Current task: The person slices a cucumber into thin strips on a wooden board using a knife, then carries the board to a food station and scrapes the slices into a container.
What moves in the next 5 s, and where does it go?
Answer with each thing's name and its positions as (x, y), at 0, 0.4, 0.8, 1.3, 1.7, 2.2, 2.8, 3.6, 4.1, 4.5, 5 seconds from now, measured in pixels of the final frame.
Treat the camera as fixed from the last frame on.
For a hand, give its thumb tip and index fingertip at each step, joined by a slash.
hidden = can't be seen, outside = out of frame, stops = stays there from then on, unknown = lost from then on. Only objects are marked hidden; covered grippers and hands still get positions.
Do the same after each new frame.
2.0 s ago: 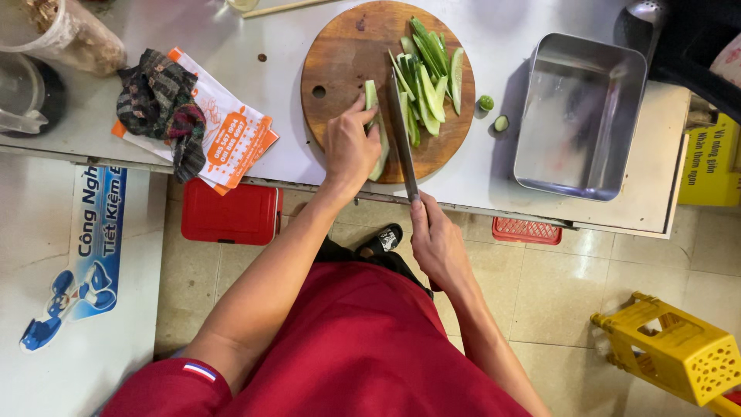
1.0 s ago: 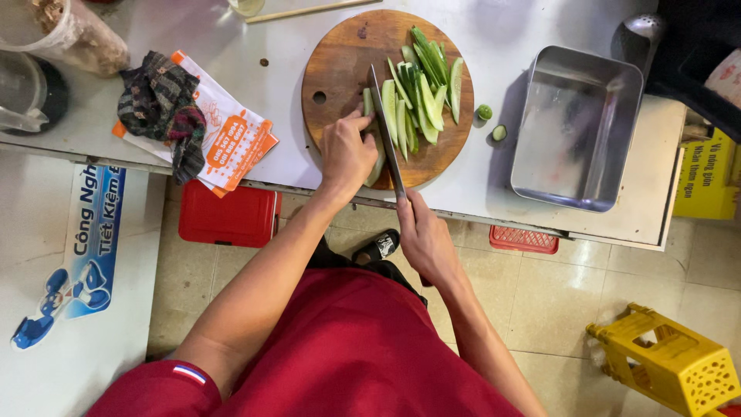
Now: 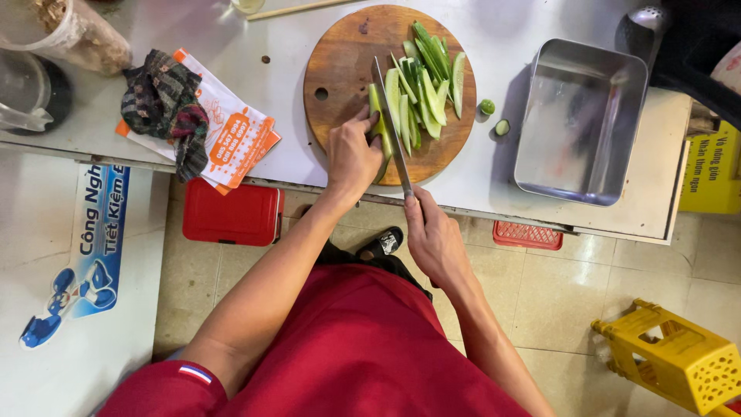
cleaver knife with wooden handle: (395, 141) (398, 156) (400, 160) (395, 149) (397, 153) (400, 155) (396, 154) (403, 154) (404, 150) (409, 151) (396, 133)
right hand: (411, 200)/(411, 190) (411, 207)/(411, 195) (416, 215)/(415, 201) (411, 205)/(411, 192) (412, 204)/(411, 196) (416, 209)/(415, 197) (411, 208)/(411, 196) (421, 213)/(419, 200) (417, 204)/(417, 195) (422, 206)/(422, 194) (410, 192)/(411, 183)

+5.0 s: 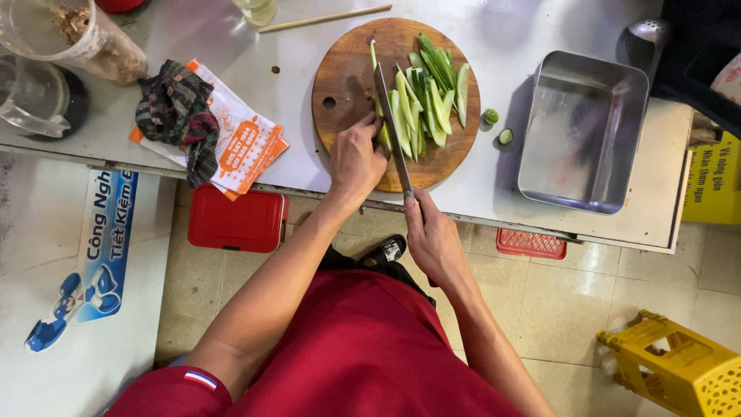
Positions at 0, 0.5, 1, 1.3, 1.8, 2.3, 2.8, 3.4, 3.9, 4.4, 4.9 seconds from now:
cleaver knife with wooden handle: (396, 144) (394, 142) (401, 156) (395, 157) (390, 142) (399, 151) (400, 162) (407, 160) (396, 154) (394, 145) (401, 157)
right hand: (410, 200)/(410, 191) (407, 195)/(407, 191) (415, 213)/(416, 202) (407, 212)/(408, 201) (402, 196)/(404, 186) (412, 206)/(412, 194) (415, 218)/(414, 206) (421, 214)/(419, 205) (410, 207)/(410, 198) (408, 199)/(408, 190) (416, 214)/(415, 201)

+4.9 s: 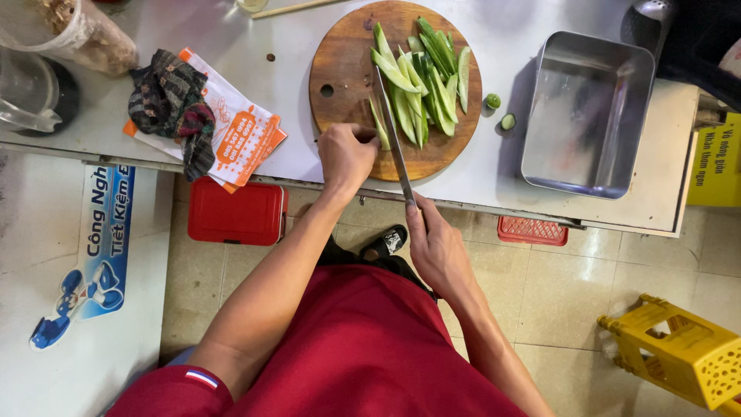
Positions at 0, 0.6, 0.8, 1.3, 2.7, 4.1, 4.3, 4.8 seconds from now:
cleaver knife with wooden handle: (396, 151) (390, 146) (396, 162) (398, 154) (418, 139) (454, 145) (457, 117) (443, 111)
round wooden cutting board: (396, 91) (396, 91) (396, 91) (396, 91) (396, 91) (396, 91) (396, 91) (231, 131)
pile of cucumber strips: (421, 81) (421, 81) (421, 81) (421, 81) (411, 74) (371, 90) (371, 90) (338, 100)
left hand: (380, 137)/(376, 133) (380, 137)/(375, 132) (379, 135)/(373, 131) (377, 133)/(374, 130) (398, 136)/(389, 107) (317, 100)/(288, 68) (261, 95)/(232, 81) (243, 116)/(257, 99)
right hand: (412, 208)/(411, 195) (408, 201)/(408, 193) (418, 218)/(418, 206) (419, 210)/(416, 196) (429, 199)/(444, 168) (454, 176)/(461, 156) (432, 168)/(448, 144) (405, 152)/(411, 150)

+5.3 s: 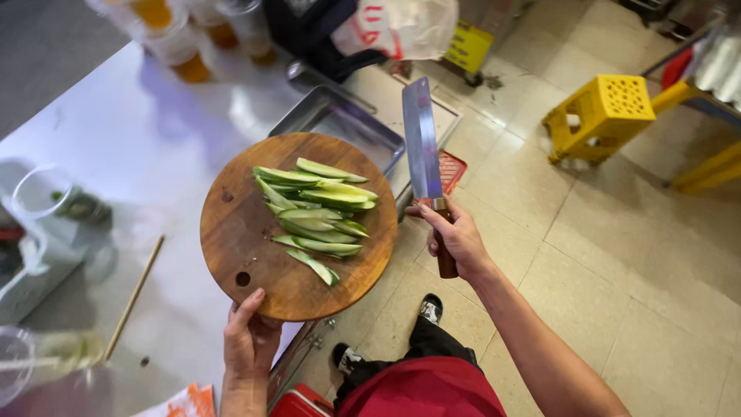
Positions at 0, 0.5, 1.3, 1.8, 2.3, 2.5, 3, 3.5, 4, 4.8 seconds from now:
cleaver knife with wooden handle: (425, 162) (583, 175) (663, 39) outside outside outside outside outside outside outside
round wooden cutting board: (299, 226) (545, 114) outside outside outside outside outside outside outside outside
pile of cucumber strips: (315, 214) (482, 128) outside outside outside outside outside outside outside outside
left hand: (258, 293)/(258, 273) (417, 187)/(423, 177) (545, 29)/(546, 29) outside outside outside outside outside outside outside
right hand: (426, 209)/(421, 203) (572, 206)/(567, 205) (659, 63)/(654, 67) outside outside outside outside outside outside outside

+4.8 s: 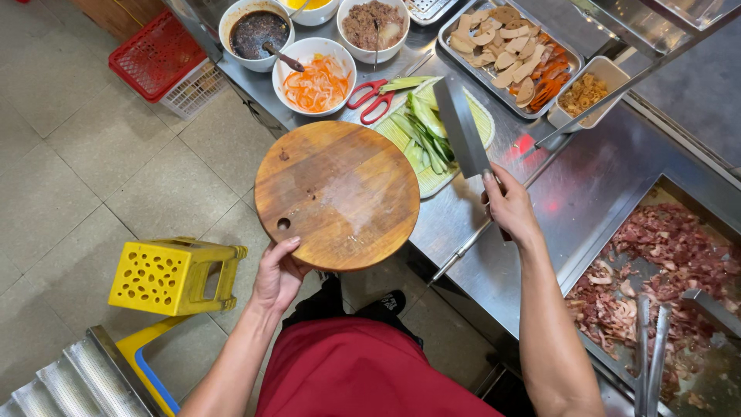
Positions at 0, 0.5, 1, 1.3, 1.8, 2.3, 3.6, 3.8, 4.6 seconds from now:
cleaver knife with wooden handle: (467, 141) (337, 170) (306, 162) (296, 133) (300, 123) (255, 166) outside outside outside
round wooden cutting board: (337, 196) (345, 181) (324, 175) (318, 157) (314, 148) (277, 174) outside outside outside
pile of cucumber strips: (426, 133) (426, 133) (428, 135) (438, 138) (448, 136) (448, 136) hidden hidden hidden
left hand: (294, 241)/(303, 224) (301, 232)/(308, 212) (279, 227)/(289, 209) (271, 209)/(278, 192) (264, 198)/(272, 181) (227, 231)/(237, 210) outside outside outside
right hand: (485, 178)/(482, 166) (394, 221)/(392, 192) (415, 103)/(422, 92) (420, 100)/(413, 79) (459, 78)/(463, 70) (445, 115)/(451, 98) outside outside outside

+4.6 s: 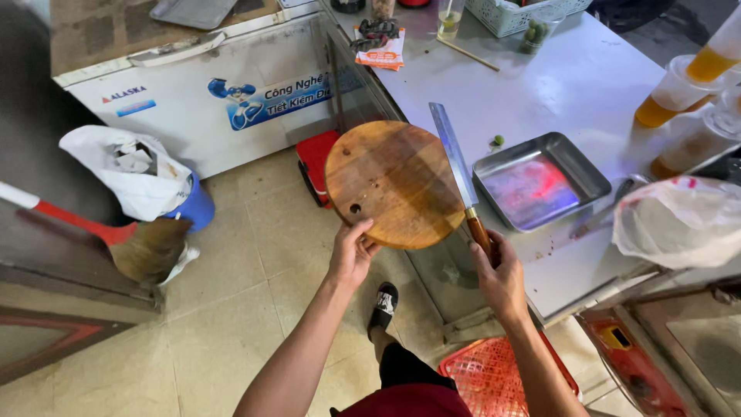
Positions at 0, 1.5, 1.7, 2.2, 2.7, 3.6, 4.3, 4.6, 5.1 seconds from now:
cleaver knife with wooden handle: (460, 174) outside outside hidden hidden hidden hidden hidden hidden
round wooden cutting board: (396, 185) (482, 60) (482, 60) (482, 60) hidden hidden hidden hidden hidden
left hand: (367, 226)/(366, 213) (484, 84)/(482, 96) (468, 98)/(467, 107) (431, 198)/(434, 204) outside unknown
right hand: (473, 249)/(485, 237) (492, 120)/(511, 120) (492, 121)/(507, 126) (426, 256)/(434, 266) outside unknown

